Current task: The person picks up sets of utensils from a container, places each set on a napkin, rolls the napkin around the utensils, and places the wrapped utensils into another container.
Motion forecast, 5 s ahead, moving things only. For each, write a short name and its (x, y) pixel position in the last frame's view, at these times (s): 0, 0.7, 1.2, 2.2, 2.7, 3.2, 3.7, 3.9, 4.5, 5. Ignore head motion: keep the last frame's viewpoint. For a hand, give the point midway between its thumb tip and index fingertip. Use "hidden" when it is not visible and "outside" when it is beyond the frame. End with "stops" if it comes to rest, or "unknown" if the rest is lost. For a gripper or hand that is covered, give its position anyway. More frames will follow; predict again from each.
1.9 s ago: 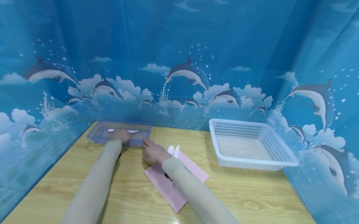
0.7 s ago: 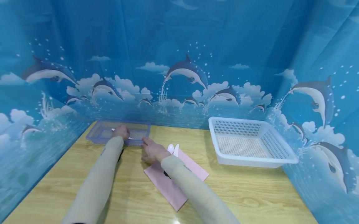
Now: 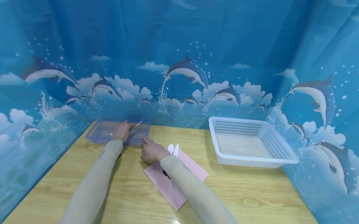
white plastic fork: (135, 126) (137, 124) (146, 125) (166, 145) (179, 156) (183, 159) (182, 162) (182, 165) stops
left hand: (134, 127) (135, 125) (145, 128) (168, 143) (181, 154) (184, 157) (183, 157) (184, 162) (184, 164) (185, 167)
right hand: (141, 150) (146, 151) (158, 155) (189, 167) stops

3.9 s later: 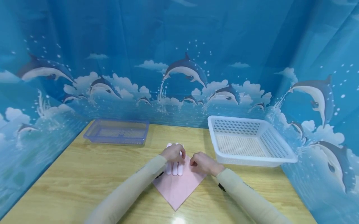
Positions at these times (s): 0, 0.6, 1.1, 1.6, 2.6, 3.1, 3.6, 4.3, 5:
left hand: (183, 161) (183, 163) (184, 166) (183, 167) (171, 166) (167, 178) (161, 190) (161, 186) (163, 175)
right hand: (190, 168) (190, 168) (190, 167) (191, 168) (190, 171) (189, 176) (190, 177) (189, 179) (185, 179)

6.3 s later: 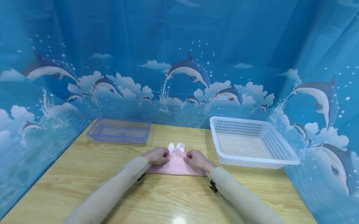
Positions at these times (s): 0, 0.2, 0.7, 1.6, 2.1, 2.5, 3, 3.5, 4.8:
left hand: (167, 160) (167, 160) (170, 161) (169, 160) (169, 159) (170, 157) (174, 166) (182, 167) (180, 166)
right hand: (185, 162) (184, 162) (184, 162) (181, 157) (175, 162) (174, 163) (179, 163) (181, 163) (183, 168)

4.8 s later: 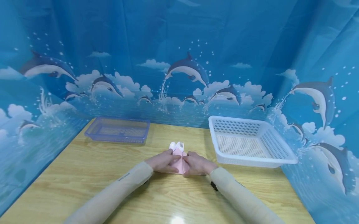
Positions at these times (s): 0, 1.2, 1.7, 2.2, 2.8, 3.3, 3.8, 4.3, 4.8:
pink napkin: (179, 164) (179, 164) (180, 164) (180, 164) (179, 164) (179, 164) (174, 164) (173, 164) (171, 165)
left hand: (179, 165) (179, 164) (179, 164) (179, 164) (179, 164) (180, 166) (172, 162) stops
right hand: (182, 167) (183, 166) (184, 163) (187, 167) (181, 165) (177, 163) (175, 163) (174, 162) (172, 159)

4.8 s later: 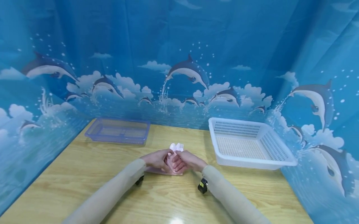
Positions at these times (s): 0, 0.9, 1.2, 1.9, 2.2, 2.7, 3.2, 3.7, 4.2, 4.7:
left hand: (172, 163) (166, 168) (166, 169) (165, 170) (165, 170) (159, 169) (157, 170) (159, 166) (163, 167) (166, 166)

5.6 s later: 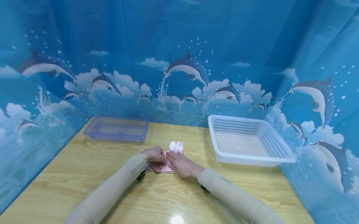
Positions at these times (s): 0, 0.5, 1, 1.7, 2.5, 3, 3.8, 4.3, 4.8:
pink napkin: (168, 166) (167, 165) (167, 164) (167, 163) (165, 163) (169, 163) (172, 167) (174, 166) (176, 163)
left hand: (164, 165) (163, 168) (162, 170) (161, 172) (158, 162) (162, 164) (170, 164) (173, 163) (172, 166)

